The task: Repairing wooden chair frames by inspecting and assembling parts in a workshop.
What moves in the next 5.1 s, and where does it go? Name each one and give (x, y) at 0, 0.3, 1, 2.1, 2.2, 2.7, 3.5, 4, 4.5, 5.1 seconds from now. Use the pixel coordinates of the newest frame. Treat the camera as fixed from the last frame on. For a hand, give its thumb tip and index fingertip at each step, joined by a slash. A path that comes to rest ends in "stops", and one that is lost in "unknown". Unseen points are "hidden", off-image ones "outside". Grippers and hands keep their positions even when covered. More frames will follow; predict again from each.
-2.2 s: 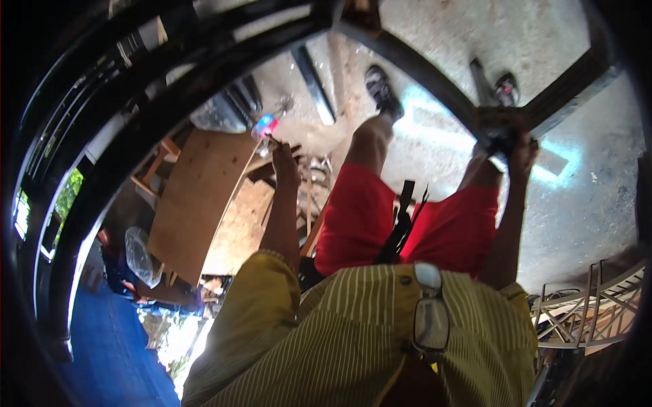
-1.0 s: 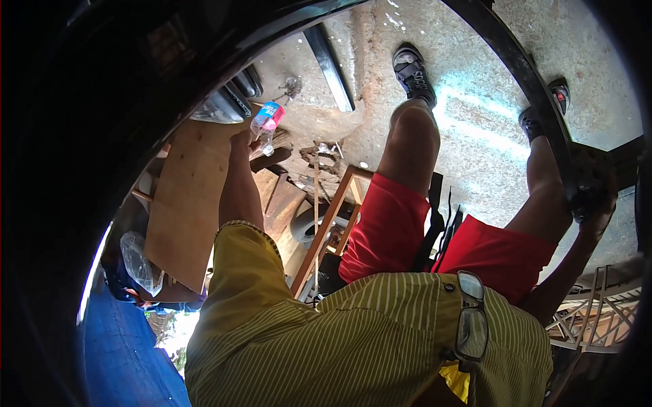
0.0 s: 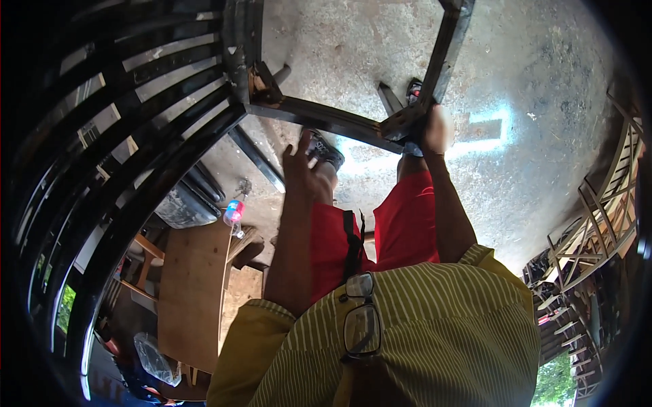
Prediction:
black slatted wooden chair frame: (219, 81) (222, 70) (217, 75) (250, 95) (252, 93) (252, 97) (271, 92) (263, 99) (249, 96) (239, 73)
black wooden chair leg: (395, 107) (395, 107) (396, 108) (347, 208) (350, 196) (290, 161) (285, 163) (275, 194) (249, 158) (250, 153)
left hand: (304, 132)/(304, 138) (351, 118)/(354, 118) (358, 127)/(360, 124) (376, 124)/(376, 124) (383, 116)/(381, 117) (390, 116)/(366, 111) (402, 122)/(398, 124) (386, 124)/(375, 121) (382, 127)/(375, 127) (373, 127)/(370, 127)
right hand: (436, 107)/(421, 106) (429, 106)/(417, 102) (414, 124)/(416, 132) (451, 253)/(445, 222) (442, 234)/(437, 205) (290, 162)/(309, 158) (288, 167)/(294, 158) (259, 175)/(263, 167) (259, 175)/(257, 172) (448, 94)/(430, 94)

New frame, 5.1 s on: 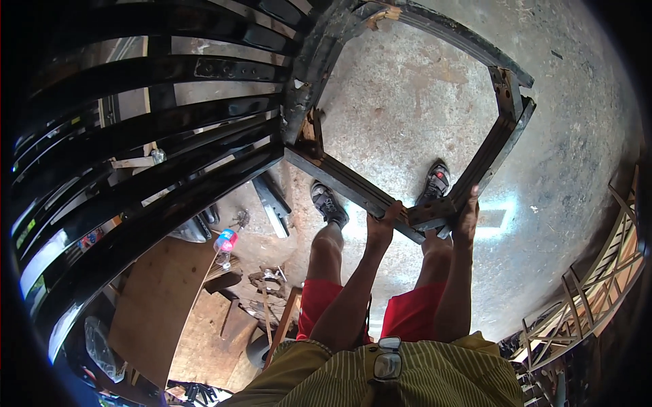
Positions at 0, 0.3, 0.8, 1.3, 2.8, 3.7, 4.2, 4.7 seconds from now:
black slatted wooden chair frame: (285, 107) (291, 91) (289, 85) (309, 86) (457, 114) (463, 113) (483, 129) (463, 129)
left hand: (400, 205)/(397, 204) (262, 231)/(269, 211) (72, 321)/(65, 261) (82, 349)/(57, 310) (361, 165)/(340, 134) (254, 230)/(287, 183) (285, 213)/(288, 201) (303, 211)/(297, 203)
right hand: (479, 190)/(459, 184) (474, 183)/(458, 178) (459, 189)/(456, 193) (496, 166)/(496, 170) (596, 232)/(595, 231) (602, 206)/(600, 211) (591, 224)/(592, 220) (601, 223)/(590, 225)

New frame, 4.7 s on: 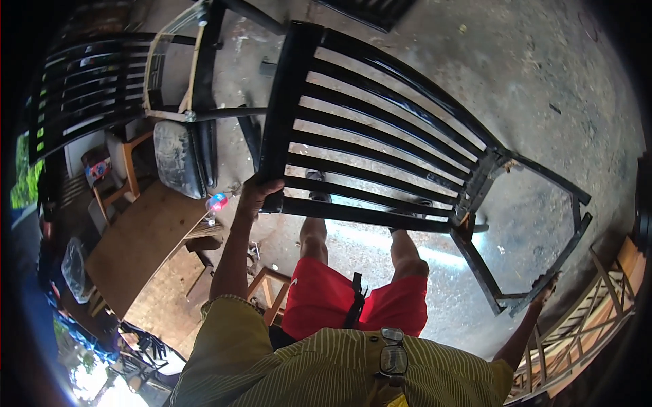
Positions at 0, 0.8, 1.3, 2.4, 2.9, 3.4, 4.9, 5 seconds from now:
black slatted wooden chair frame: (423, 153) (395, 165) (222, 229) (62, 149) (76, 135) (91, 122) (84, 168) (101, 178)
left hand: (282, 182)/(280, 177) (230, 242)/(231, 233) (203, 278)/(208, 269) (188, 258)/(199, 253) (192, 242)/(203, 238) (196, 232)/(206, 227) (197, 284)/(207, 279) (200, 283)/(209, 277)
right hand: (559, 274)/(547, 274) (592, 279)/(588, 275) unknown

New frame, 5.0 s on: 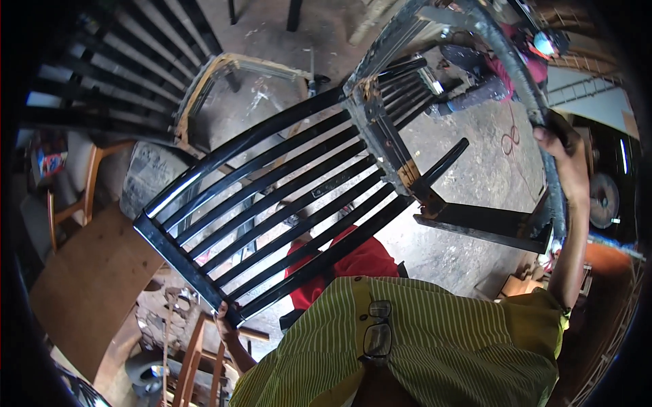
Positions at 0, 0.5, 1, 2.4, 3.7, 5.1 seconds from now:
black slatted wooden chair frame: (336, 173) (386, 208) (403, 209) (399, 186) (386, 181) (380, 189)
left hand: (224, 306)/(227, 301) (250, 309)/(248, 305) (254, 287)/(253, 288) (270, 242)/(263, 242) (265, 251)/(261, 254) (259, 253)/(254, 257)
right hand: (539, 133)/(539, 118) (518, 183)/(518, 180) (497, 187)/(497, 184) (488, 181)/(489, 187) (473, 161)/(477, 170) (468, 171)/(471, 177)

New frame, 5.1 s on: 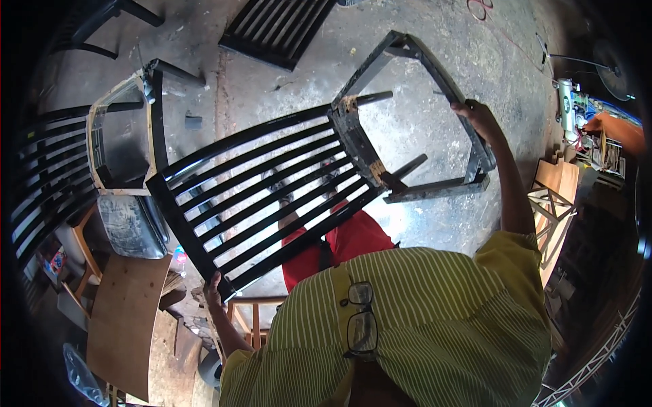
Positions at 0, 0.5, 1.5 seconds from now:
black slatted wooden chair frame: (316, 168) (309, 170) (269, 172)
left hand: (216, 273)/(218, 272) (211, 280)/(212, 278) (199, 310)/(197, 305)
right hand: (455, 107)/(462, 112) (453, 107)/(458, 111) (420, 63)/(427, 74)

